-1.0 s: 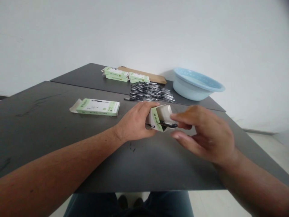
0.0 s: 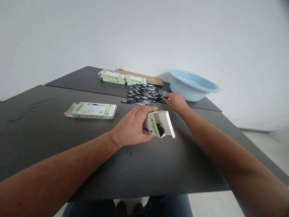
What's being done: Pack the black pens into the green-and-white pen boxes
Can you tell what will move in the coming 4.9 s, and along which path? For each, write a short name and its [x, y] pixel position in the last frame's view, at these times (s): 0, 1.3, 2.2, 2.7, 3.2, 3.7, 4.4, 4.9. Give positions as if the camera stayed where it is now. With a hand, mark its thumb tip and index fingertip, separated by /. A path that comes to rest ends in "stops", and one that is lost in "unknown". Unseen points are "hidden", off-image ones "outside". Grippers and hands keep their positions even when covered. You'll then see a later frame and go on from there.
green-and-white pen box: [157, 124] [157, 121] [156, 121] [156, 121] [138, 97] stops
black pen: hidden [231, 104] [167, 124] hidden hidden hidden hidden hidden
large bunch of black pens: hidden hidden hidden hidden hidden [158, 98] [161, 100] [163, 120]
left hand: [150, 131]/[157, 110] [152, 130]/[157, 108] [151, 130]/[157, 108] [151, 130]/[156, 108] [139, 110]/[133, 88] [138, 110]/[132, 88] [139, 111]/[133, 88] [140, 111]/[134, 89]
right hand: [166, 99]/[164, 98] [187, 113]/[188, 109] [173, 129]/[170, 120] [172, 130]/[165, 120] [167, 101]/[165, 95] [159, 100]/[159, 95] [162, 103]/[162, 99] [166, 124]/[163, 116]

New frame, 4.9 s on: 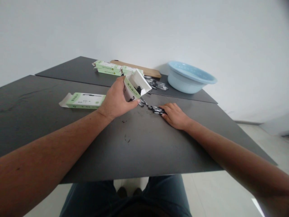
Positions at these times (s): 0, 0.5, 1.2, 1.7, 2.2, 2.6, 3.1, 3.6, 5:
green-and-white pen box: [135, 87] [137, 87] [142, 91] [141, 92] [141, 92] [142, 92] [142, 92] [142, 92] [141, 99]
large bunch of black pens: [160, 111] [160, 117] [161, 118] [163, 118] [164, 120] [163, 120] [164, 121] [165, 121] [167, 123]
pair of black pens: hidden hidden hidden hidden hidden hidden [159, 111] [161, 111] [165, 109]
left hand: [136, 101]/[130, 78] [139, 102]/[133, 80] [145, 108]/[137, 83] [141, 110]/[136, 83] [140, 111]/[136, 84] [141, 112]/[137, 84] [141, 111]/[137, 84] [141, 110]/[136, 84] [147, 111]/[141, 87]
right hand: [162, 114]/[159, 108] [158, 127]/[156, 110] [159, 128]/[158, 110] [173, 125]/[168, 123] [171, 128]/[169, 127] [170, 120]/[167, 120] [171, 118]/[168, 116] [172, 112]/[168, 111] [174, 121]/[171, 118]

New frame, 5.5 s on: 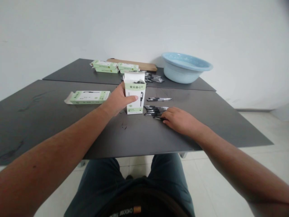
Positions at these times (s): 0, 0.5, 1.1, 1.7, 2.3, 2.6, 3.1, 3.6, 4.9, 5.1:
small bunch of black pens: hidden hidden [154, 119] [154, 122] [170, 52] [140, 51] [138, 76] hidden hidden hidden
right hand: [164, 121]/[162, 119] [156, 119]/[156, 118] [154, 121]/[153, 118] [154, 123]/[152, 123] [167, 50]/[168, 45] [134, 39]/[143, 40] [140, 81]/[138, 73] [143, 87]/[138, 88] [154, 117]/[154, 115] [155, 118]/[155, 116]

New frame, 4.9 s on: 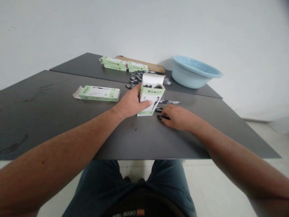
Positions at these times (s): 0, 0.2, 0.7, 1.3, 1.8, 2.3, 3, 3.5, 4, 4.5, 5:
small bunch of black pens: [165, 118] [166, 118] [172, 109] [181, 51] [157, 80] hidden hidden hidden hidden hidden hidden
small bunch of black pens: [160, 110] [160, 110] [160, 110] [160, 110] [160, 110] [160, 110] [162, 109] [163, 109] [222, 44] [174, 59] [175, 56]
right hand: [163, 120]/[163, 118] [164, 121]/[164, 119] [169, 109]/[168, 109] [187, 41]/[189, 43] [160, 91]/[158, 86] [165, 90]/[158, 87] [161, 111]/[157, 107] [165, 112]/[165, 112] [214, 42]/[210, 38] [170, 55]/[169, 54] [169, 52]/[170, 52]

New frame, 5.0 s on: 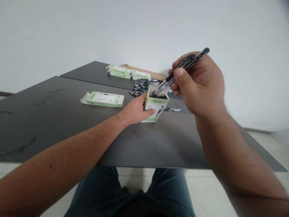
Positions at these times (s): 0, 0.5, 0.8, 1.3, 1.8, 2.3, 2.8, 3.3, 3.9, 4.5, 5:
small bunch of black pens: [179, 72] [180, 75] [170, 81] [166, 84] [162, 87] [160, 95] hidden hidden hidden hidden hidden
left hand: [153, 111]/[155, 98] [154, 112]/[155, 98] [154, 112]/[156, 99] [154, 111]/[155, 99] [154, 111]/[155, 100] [154, 111]/[156, 100] [154, 112]/[156, 99] [151, 104]/[154, 91] [151, 101]/[153, 97] [156, 101]/[156, 96] [155, 97]/[155, 96]
right hand: [174, 68]/[174, 67] [171, 74]/[171, 75] [162, 78]/[163, 78] [159, 84]/[163, 85] [165, 77]/[163, 70] [166, 97]/[160, 84] [164, 104]/[158, 95] [169, 100]/[172, 88] [167, 101]/[174, 89] [166, 100]/[166, 96] [164, 99]/[165, 96]

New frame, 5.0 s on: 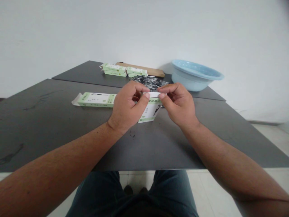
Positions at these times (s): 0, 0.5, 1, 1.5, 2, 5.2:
green-and-white pen box: [151, 107] [151, 108] [149, 107] [148, 102] [199, 101] [102, 93]
left hand: [148, 94]/[148, 93] [149, 102]/[152, 97] [148, 100]/[150, 92] [144, 95]/[141, 90] [148, 103]/[149, 99] unknown
right hand: [159, 95]/[160, 93] [161, 101]/[159, 97] [158, 105]/[158, 90] [147, 118]/[153, 92] [195, 106]/[204, 95] [100, 104]/[99, 92]

